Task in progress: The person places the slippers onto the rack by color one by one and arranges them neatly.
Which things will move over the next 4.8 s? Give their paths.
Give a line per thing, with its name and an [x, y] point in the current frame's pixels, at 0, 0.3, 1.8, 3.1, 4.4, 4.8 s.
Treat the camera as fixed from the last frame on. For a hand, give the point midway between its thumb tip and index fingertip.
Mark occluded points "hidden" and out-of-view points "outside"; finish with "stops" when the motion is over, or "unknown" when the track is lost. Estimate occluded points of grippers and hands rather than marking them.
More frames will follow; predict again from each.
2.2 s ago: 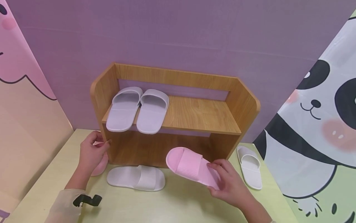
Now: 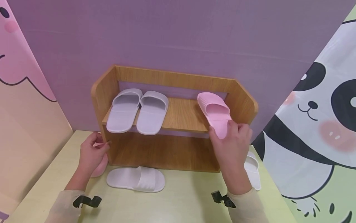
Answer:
right hand: [226, 125] [224, 124] [222, 120] [250, 138] [236, 146] [236, 147]

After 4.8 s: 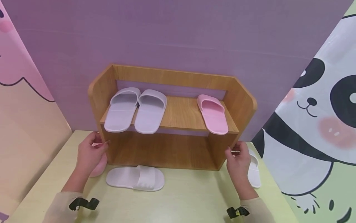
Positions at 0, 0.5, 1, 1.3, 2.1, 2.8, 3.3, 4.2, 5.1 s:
pink slipper: [101, 162] [101, 162] [101, 162] [101, 162] [99, 157] [98, 155] [92, 143] [83, 122] [73, 108]
left hand: [116, 139] [114, 143] [111, 152] [111, 156] [113, 159] [112, 155] [104, 149] [96, 133] [89, 123]

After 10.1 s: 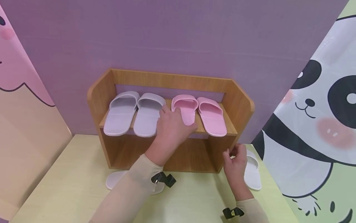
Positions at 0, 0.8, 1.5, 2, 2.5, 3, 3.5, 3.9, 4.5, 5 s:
left hand: [192, 118] [193, 118] [194, 120] [193, 129] [181, 151] [160, 175] [144, 179] [141, 178] [137, 180] [133, 179]

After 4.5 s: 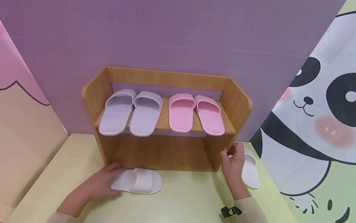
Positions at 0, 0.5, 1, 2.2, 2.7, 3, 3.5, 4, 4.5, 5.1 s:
white slipper: [133, 181] [133, 181] [133, 183] [138, 181] [140, 169] [140, 164] [138, 154] [141, 150] [146, 149] [148, 149]
left hand: [134, 179] [130, 179] [129, 183] [135, 183] [138, 175] [139, 170] [138, 162] [144, 158] [150, 154] [152, 155]

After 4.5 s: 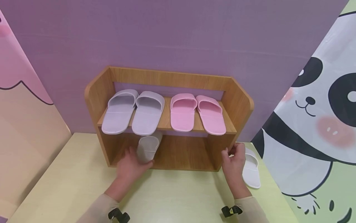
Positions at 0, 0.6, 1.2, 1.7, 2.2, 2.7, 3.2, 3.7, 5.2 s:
left hand: [152, 153] [154, 154] [154, 156] [154, 155] [138, 150] [123, 153] [111, 144] [113, 140] [113, 142]
right hand: [234, 146] [233, 146] [234, 147] [234, 146] [234, 147] [234, 146] [234, 146] [234, 146] [245, 161]

